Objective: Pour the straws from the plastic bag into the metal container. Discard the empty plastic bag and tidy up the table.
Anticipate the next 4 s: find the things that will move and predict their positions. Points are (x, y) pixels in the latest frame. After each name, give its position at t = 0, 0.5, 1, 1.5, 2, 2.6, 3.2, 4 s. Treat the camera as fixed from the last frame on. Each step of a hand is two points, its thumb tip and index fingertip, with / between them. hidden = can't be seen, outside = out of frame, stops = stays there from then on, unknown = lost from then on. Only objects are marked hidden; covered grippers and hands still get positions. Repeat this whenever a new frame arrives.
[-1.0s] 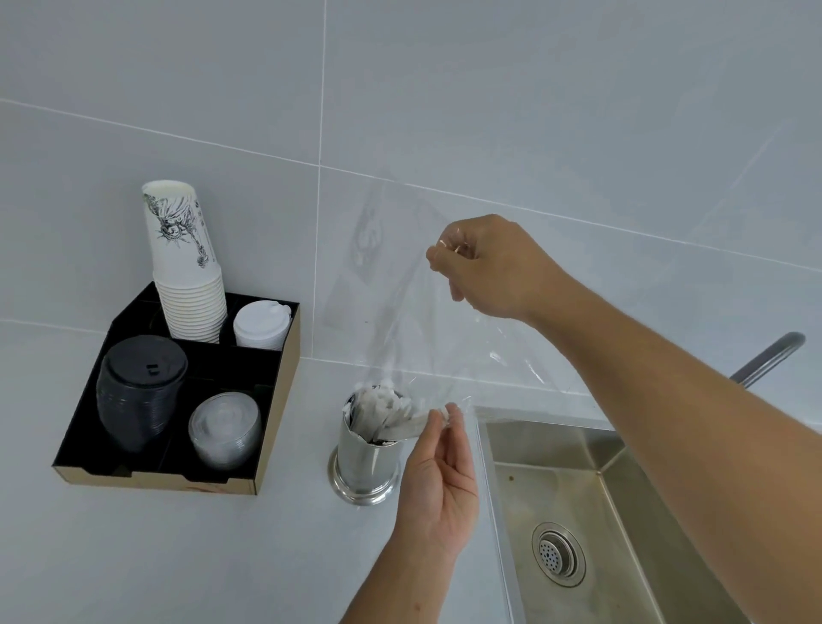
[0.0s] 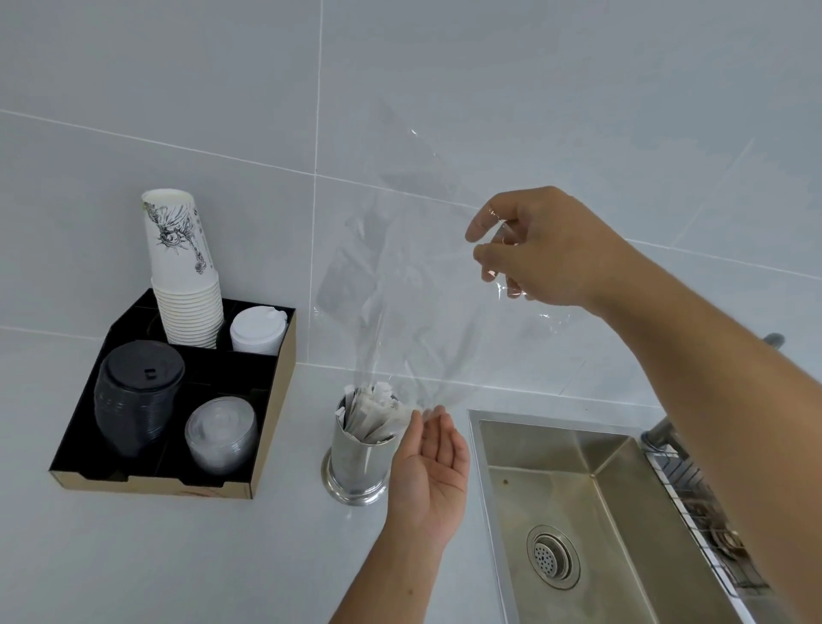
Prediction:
clear plastic bag: (426, 277) (488, 251) (575, 246) (598, 274) (441, 360) (168, 498) outside outside
left hand: (427, 413)/(438, 412) (453, 409)/(464, 404) (473, 380)/(477, 377) (438, 333)/(440, 333) (279, 347)/(288, 343) outside outside outside
right hand: (483, 249)/(466, 243) (579, 203)/(568, 220) (748, 157)/(710, 186) (797, 196)/(765, 222) (601, 326)/(590, 320) (371, 475)/(357, 495) outside outside

